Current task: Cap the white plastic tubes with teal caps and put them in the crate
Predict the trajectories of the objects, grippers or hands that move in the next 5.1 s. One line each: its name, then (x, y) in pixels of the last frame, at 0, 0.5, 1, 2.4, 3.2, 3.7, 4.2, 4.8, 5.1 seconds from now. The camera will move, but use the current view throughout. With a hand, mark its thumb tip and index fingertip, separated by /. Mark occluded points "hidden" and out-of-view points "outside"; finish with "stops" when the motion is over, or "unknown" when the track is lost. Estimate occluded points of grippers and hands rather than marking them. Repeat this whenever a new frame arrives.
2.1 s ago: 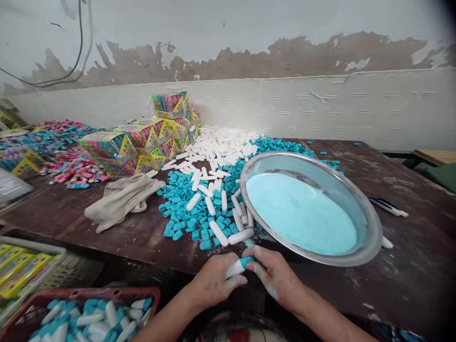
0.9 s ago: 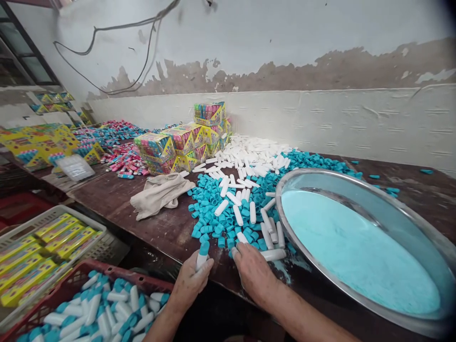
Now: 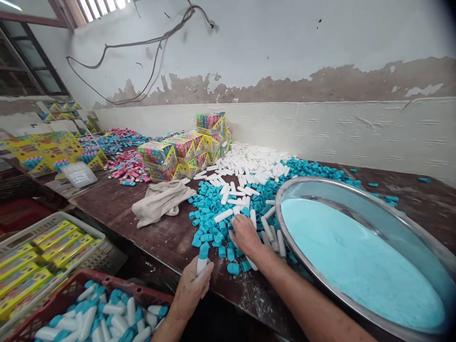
white plastic tube: (201, 266) (224, 262) (234, 273) hidden hidden hidden hidden hidden hidden
teal cap: (204, 251) (228, 243) (242, 259) hidden hidden hidden hidden hidden hidden
white plastic tube: (251, 261) (251, 261) (251, 261) (251, 261) (251, 261) (251, 261) (251, 258) (288, 310) (321, 319)
left hand: (214, 261)/(211, 267) (235, 254)/(235, 264) (248, 277)/(244, 282) (194, 286)/(194, 268) unknown
right hand: (231, 231)/(230, 228) (242, 263)/(234, 258) (250, 270)/(253, 274) (335, 335)/(323, 317) outside outside outside (296, 330)/(283, 290) (336, 326)/(313, 322)

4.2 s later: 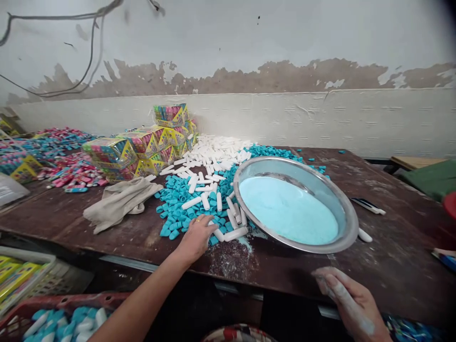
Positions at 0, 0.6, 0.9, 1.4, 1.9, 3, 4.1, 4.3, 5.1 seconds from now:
white plastic tube: (217, 232) (240, 259) (259, 255) (282, 218) (259, 214) hidden (279, 202) (277, 205) (184, 241)
left hand: (206, 231)/(217, 229) (242, 263)/(250, 260) (246, 261)/(247, 245) (194, 243)/(194, 235) (195, 243)/(195, 235) (195, 244)/(195, 236) (279, 205)/(287, 204) (277, 205)/(287, 203) (186, 234)/(189, 239)
right hand: (324, 277)/(315, 278) (247, 271)/(238, 246) (268, 255)/(255, 259) (295, 219)/(288, 218) (267, 219)/(264, 221) (276, 222)/(274, 224) (300, 218)/(285, 197) (300, 223)/(290, 210) (221, 241)/(217, 245)

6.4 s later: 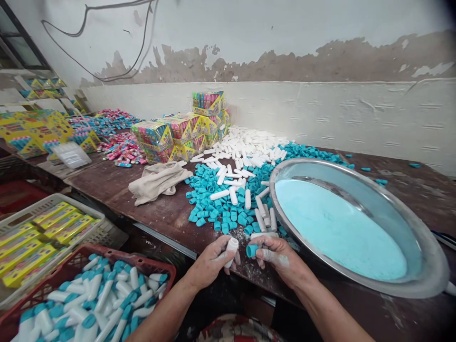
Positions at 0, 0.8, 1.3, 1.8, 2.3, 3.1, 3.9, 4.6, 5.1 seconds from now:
white plastic tube: (231, 251) (236, 260) (248, 270) (244, 268) (200, 246) (216, 240) (210, 241) (197, 260) hidden
teal cap: (252, 251) (256, 254) (260, 268) (252, 264) (205, 237) (223, 233) (217, 234) (206, 252) hidden
left hand: (238, 249)/(239, 254) (242, 262)/(241, 267) (259, 285)/(246, 274) (245, 272)/(244, 269) (213, 243)/(204, 250) (221, 240)/(220, 239) (216, 240)/(216, 241) (203, 264)/(198, 265) (210, 229)/(212, 224)
right hand: (255, 252)/(250, 248) (258, 255)/(254, 256) (259, 270)/(262, 271) (258, 271)/(257, 270) (233, 226)/(229, 225) (242, 215)/(242, 215) (227, 220)/(230, 222) (231, 253)/(226, 242) (267, 252)/(264, 255)

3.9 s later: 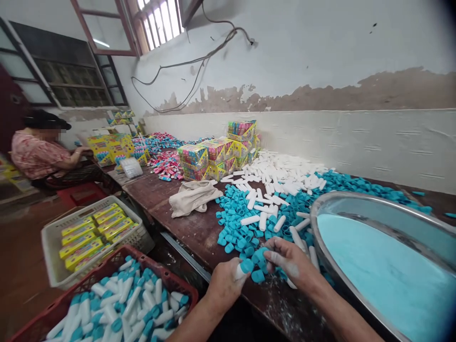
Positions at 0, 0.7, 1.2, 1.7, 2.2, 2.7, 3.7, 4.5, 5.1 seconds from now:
white plastic tube: (239, 273) (224, 292) hidden hidden hidden hidden hidden hidden hidden
teal cap: (247, 266) (235, 285) hidden hidden hidden hidden hidden hidden hidden
white plastic tube: (250, 220) (250, 220) (250, 220) (256, 227) (381, 308) (382, 297) (383, 283) (425, 292) (411, 283)
left hand: (246, 274)/(245, 274) (231, 299)/(225, 299) (240, 259)/(242, 253) (250, 230)/(252, 226) (288, 301)/(284, 278) (264, 279)/(264, 265) (260, 278)/(261, 265) (406, 301)/(397, 284) (400, 284)/(421, 295)
right hand: (261, 254)/(264, 255) (265, 294)/(257, 279) (310, 304)/(304, 307) (309, 305)/(296, 297) (400, 323)/(367, 307) (384, 294)/(375, 299) (394, 299)/(389, 300) (440, 316)/(425, 308) outside/(417, 281)

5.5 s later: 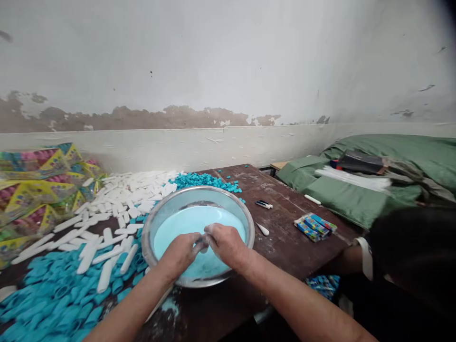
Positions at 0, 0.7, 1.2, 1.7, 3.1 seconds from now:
white plastic tube: (199, 243) (99, 279) outside outside outside
teal cap: hidden hidden hidden (111, 324) (136, 336)
left hand: (202, 242)/(203, 248) (107, 281)/(113, 282) outside outside outside

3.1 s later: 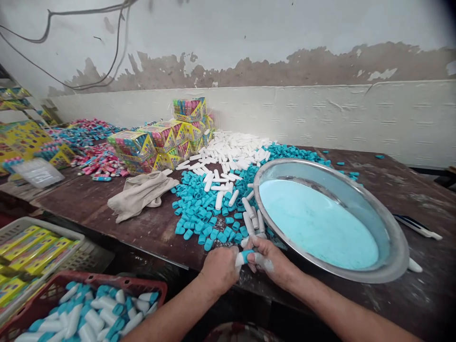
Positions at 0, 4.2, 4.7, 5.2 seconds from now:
white plastic tube: (219, 200) (222, 195) (260, 291) hidden
left hand: (235, 264)/(236, 262) (219, 202)/(219, 200) (265, 305)/(267, 304) (230, 251)/(226, 235)

